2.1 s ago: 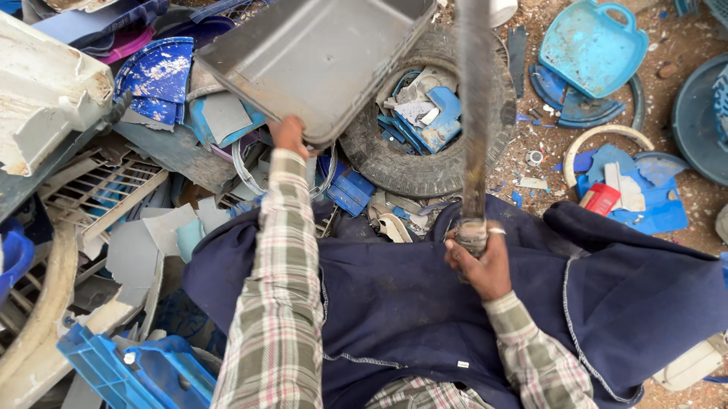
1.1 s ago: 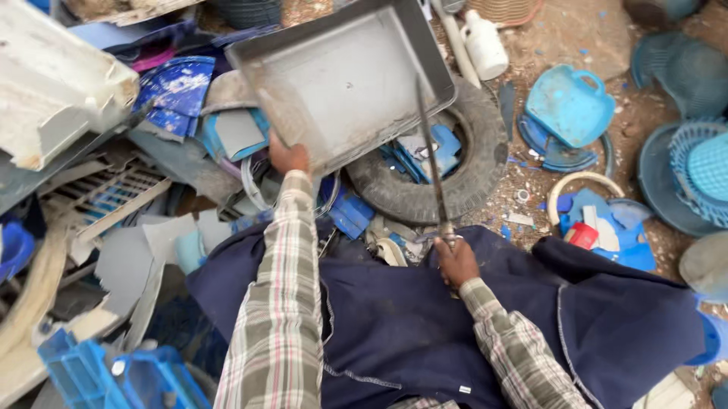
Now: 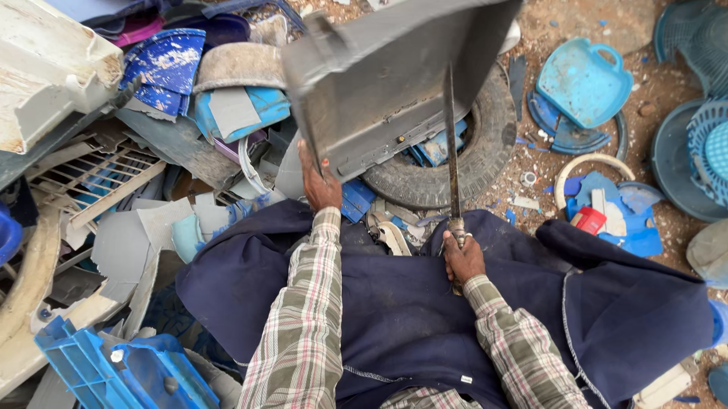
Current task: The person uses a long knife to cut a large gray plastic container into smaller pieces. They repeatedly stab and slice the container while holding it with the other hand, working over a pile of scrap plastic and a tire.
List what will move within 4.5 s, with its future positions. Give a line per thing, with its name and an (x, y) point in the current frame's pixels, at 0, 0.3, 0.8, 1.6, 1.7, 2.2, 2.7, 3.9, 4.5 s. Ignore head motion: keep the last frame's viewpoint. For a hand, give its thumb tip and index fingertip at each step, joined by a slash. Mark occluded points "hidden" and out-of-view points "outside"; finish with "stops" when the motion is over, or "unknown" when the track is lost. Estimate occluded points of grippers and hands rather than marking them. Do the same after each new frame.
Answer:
large gray plastic container: (392, 82) (383, 83) (378, 73) (368, 79) (367, 78) (388, 89) (354, 106) (361, 109) (356, 94)
long knife: (453, 165) (435, 175) (431, 180) (426, 162) (428, 166) (435, 195) (443, 186) (647, 270) (616, 263)
left hand: (324, 156)/(301, 139) (319, 155)/(297, 136) (311, 141)/(291, 118) (303, 115)/(259, 104) (296, 87)/(238, 75) (289, 63)/(288, 37) (303, 151)/(297, 124) (288, 128)/(282, 101) (276, 120)/(264, 89)
right hand: (444, 233)/(452, 251) (436, 240)/(445, 257) (435, 241)/(445, 256) (439, 239)/(451, 242) (443, 245)/(455, 246) (448, 265)/(463, 272) (444, 283)/(456, 270) (575, 266)/(611, 257) (596, 274)/(579, 255)

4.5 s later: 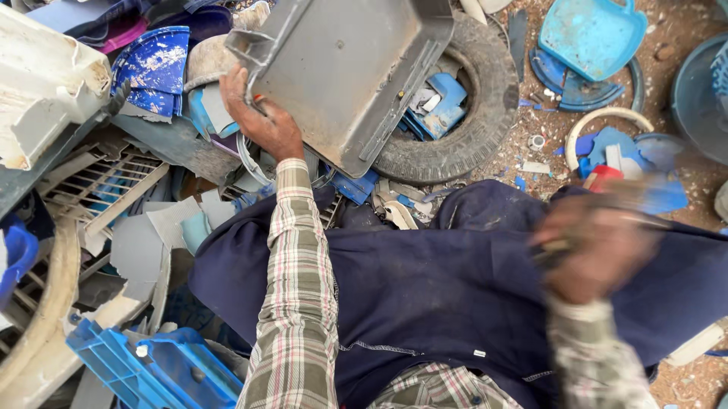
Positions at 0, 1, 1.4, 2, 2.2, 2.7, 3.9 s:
large gray plastic container: (341, 66) (345, 61) (335, 58) (333, 53) (349, 25) (394, 16) (418, 24)
long knife: (626, 210) (412, 133) (519, 91) outside outside outside (597, 110)
left hand: (261, 103)/(242, 71) (254, 117)/(228, 91) (249, 134)/(223, 112) (236, 151)/(203, 129) (246, 118)/(208, 116) outside (458, 34)/(453, 36)
right hand: (604, 225)/(586, 207) (431, 192)/(432, 211) (471, 172)/(476, 176) outside outside outside (521, 184)/(533, 179)

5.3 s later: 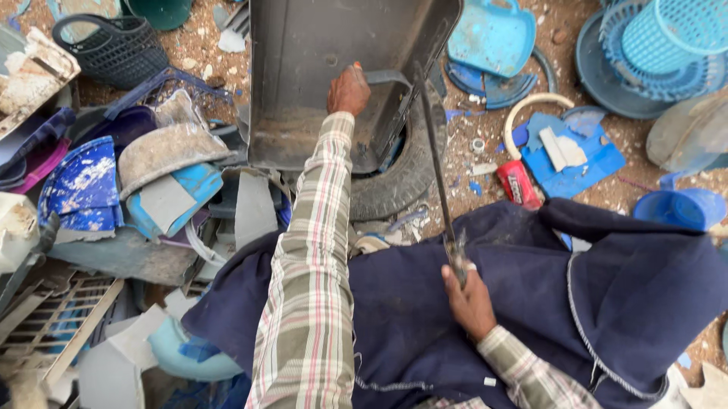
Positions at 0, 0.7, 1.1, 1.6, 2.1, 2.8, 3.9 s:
large gray plastic container: (339, 66) (331, 65) (304, 68) (302, 72) (316, 69) (307, 57) (291, 31)
long knife: (438, 170) (422, 183) (413, 184) (434, 185) (596, 261) (649, 249) (427, 117)
gray plastic strip: (387, 76) (380, 83) (376, 86) (370, 89) (378, 91) (304, 112) (389, 147)
left hand: (359, 61)/(359, 76) (356, 68)/(355, 81) (372, 66)/(358, 66) (365, 97)/(341, 92) (373, 98)/(352, 94) (303, 115)/(282, 114) (229, 58)/(191, 26)
right hand: (449, 269)/(450, 279) (431, 261)/(435, 277) (436, 278)/(442, 275) (447, 269)/(455, 274) (576, 273)/(559, 269) (568, 242)/(555, 235) (432, 219)/(438, 234)

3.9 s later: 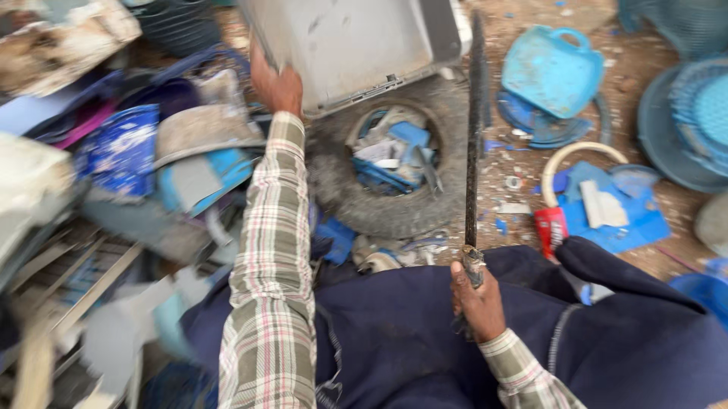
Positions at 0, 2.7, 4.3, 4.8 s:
large gray plastic container: (353, 43) (364, 103) hidden (397, 30)
long knife: (473, 159) (396, 213) (391, 188) (387, 159)
left hand: (285, 60)/(256, 23) (299, 86)/(277, 53) unknown
right hand: (456, 265)/(459, 280) (430, 271)/(449, 273) (420, 266)/(436, 274) (434, 250)/(431, 273)

